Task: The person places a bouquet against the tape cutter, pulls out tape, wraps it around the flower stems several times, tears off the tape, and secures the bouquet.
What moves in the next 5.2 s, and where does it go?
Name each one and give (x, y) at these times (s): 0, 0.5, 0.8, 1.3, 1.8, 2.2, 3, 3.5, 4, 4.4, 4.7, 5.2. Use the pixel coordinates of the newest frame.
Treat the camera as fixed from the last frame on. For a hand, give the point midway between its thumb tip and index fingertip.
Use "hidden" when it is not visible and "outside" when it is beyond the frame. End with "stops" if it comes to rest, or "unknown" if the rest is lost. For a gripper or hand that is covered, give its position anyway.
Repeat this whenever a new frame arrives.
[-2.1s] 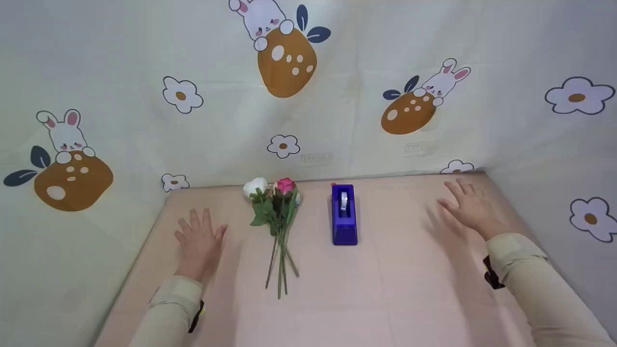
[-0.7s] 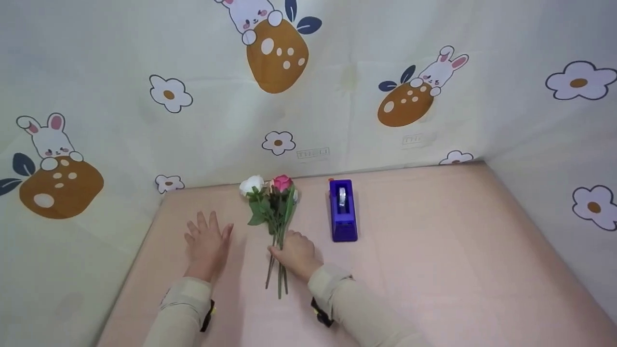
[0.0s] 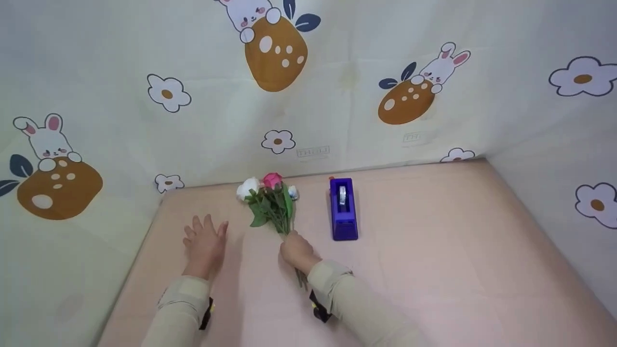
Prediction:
bouquet of artificial flowers: (274, 209) (283, 212) (299, 252) (312, 262) (313, 261) (319, 256) stops
left hand: (213, 222) (199, 221) (197, 220) (217, 212) (229, 209) (292, 205) (334, 222) stops
right hand: (285, 245) (308, 240) (339, 253) (358, 252) (358, 253) (364, 229) (351, 220) (350, 221) (348, 222) (343, 218) (346, 213) (354, 229)

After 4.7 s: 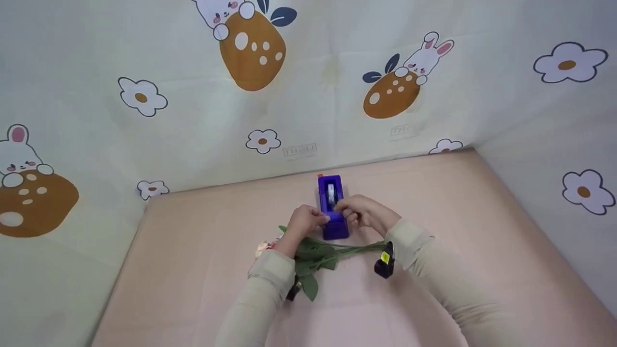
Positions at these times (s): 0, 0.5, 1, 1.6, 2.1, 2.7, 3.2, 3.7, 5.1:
bouquet of artificial flowers: (310, 257) (310, 257) (310, 257) (310, 257) (310, 257) (310, 257) (310, 257) (308, 256) (290, 252)
right hand: (336, 212) (344, 229) (358, 264) (357, 277) (359, 278) (362, 245) (358, 253) (358, 247) (354, 248)

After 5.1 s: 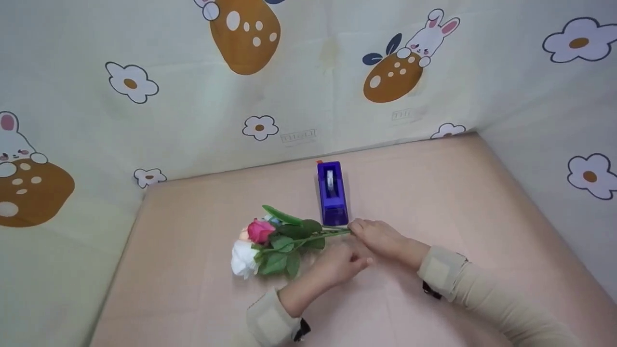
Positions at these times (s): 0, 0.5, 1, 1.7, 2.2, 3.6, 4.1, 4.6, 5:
bouquet of artificial flowers: (288, 241) (282, 237) (275, 238) (274, 226) (275, 221) (278, 207) (280, 204) stops
right hand: (354, 235) (347, 235) (339, 238) (337, 237) (332, 235) (340, 250) (346, 252) unknown

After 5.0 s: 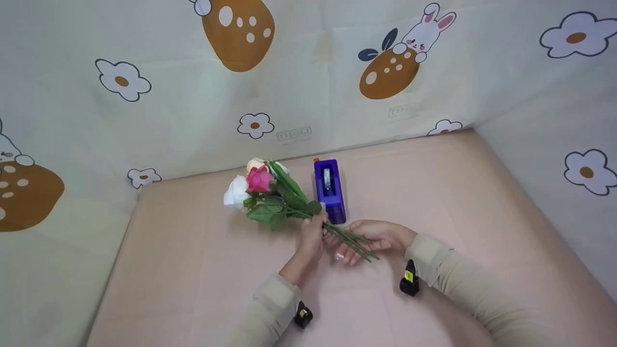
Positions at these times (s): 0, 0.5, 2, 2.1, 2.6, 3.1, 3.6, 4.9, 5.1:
bouquet of artificial flowers: (280, 201) (280, 201) (278, 206) (277, 209) (277, 214) (283, 201) (282, 202) stops
left hand: (320, 217) (321, 216) (323, 218) (325, 220) (324, 229) (327, 229) (326, 230) (321, 227) (323, 226)

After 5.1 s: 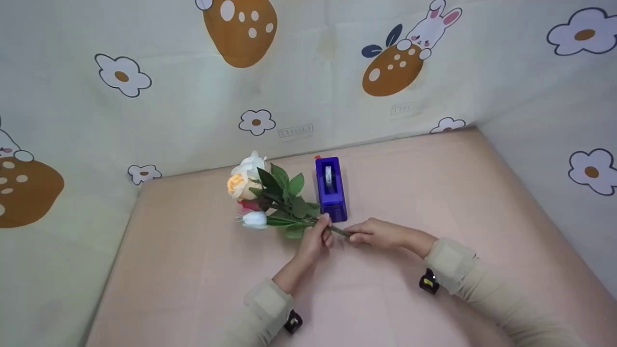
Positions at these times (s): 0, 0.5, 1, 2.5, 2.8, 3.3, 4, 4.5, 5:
bouquet of artificial flowers: (281, 203) (274, 216) (274, 231) (278, 215) (277, 215) (276, 220) (281, 205) (283, 198) (281, 197)
right hand: (343, 240) (349, 238) (348, 234) (341, 237) (340, 236) (342, 232) (345, 227) (345, 226) (340, 221)

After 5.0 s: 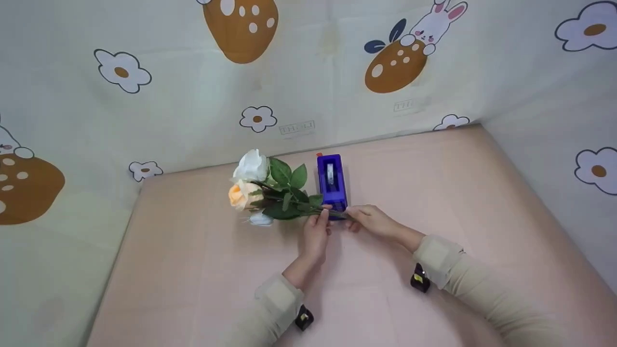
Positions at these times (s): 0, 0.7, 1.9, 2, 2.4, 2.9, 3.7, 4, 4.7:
bouquet of artificial flowers: (281, 195) (275, 209) (275, 212) (275, 212) (268, 214) stops
left hand: (325, 212) (323, 208) (330, 222) (338, 226) (326, 186) (325, 197) stops

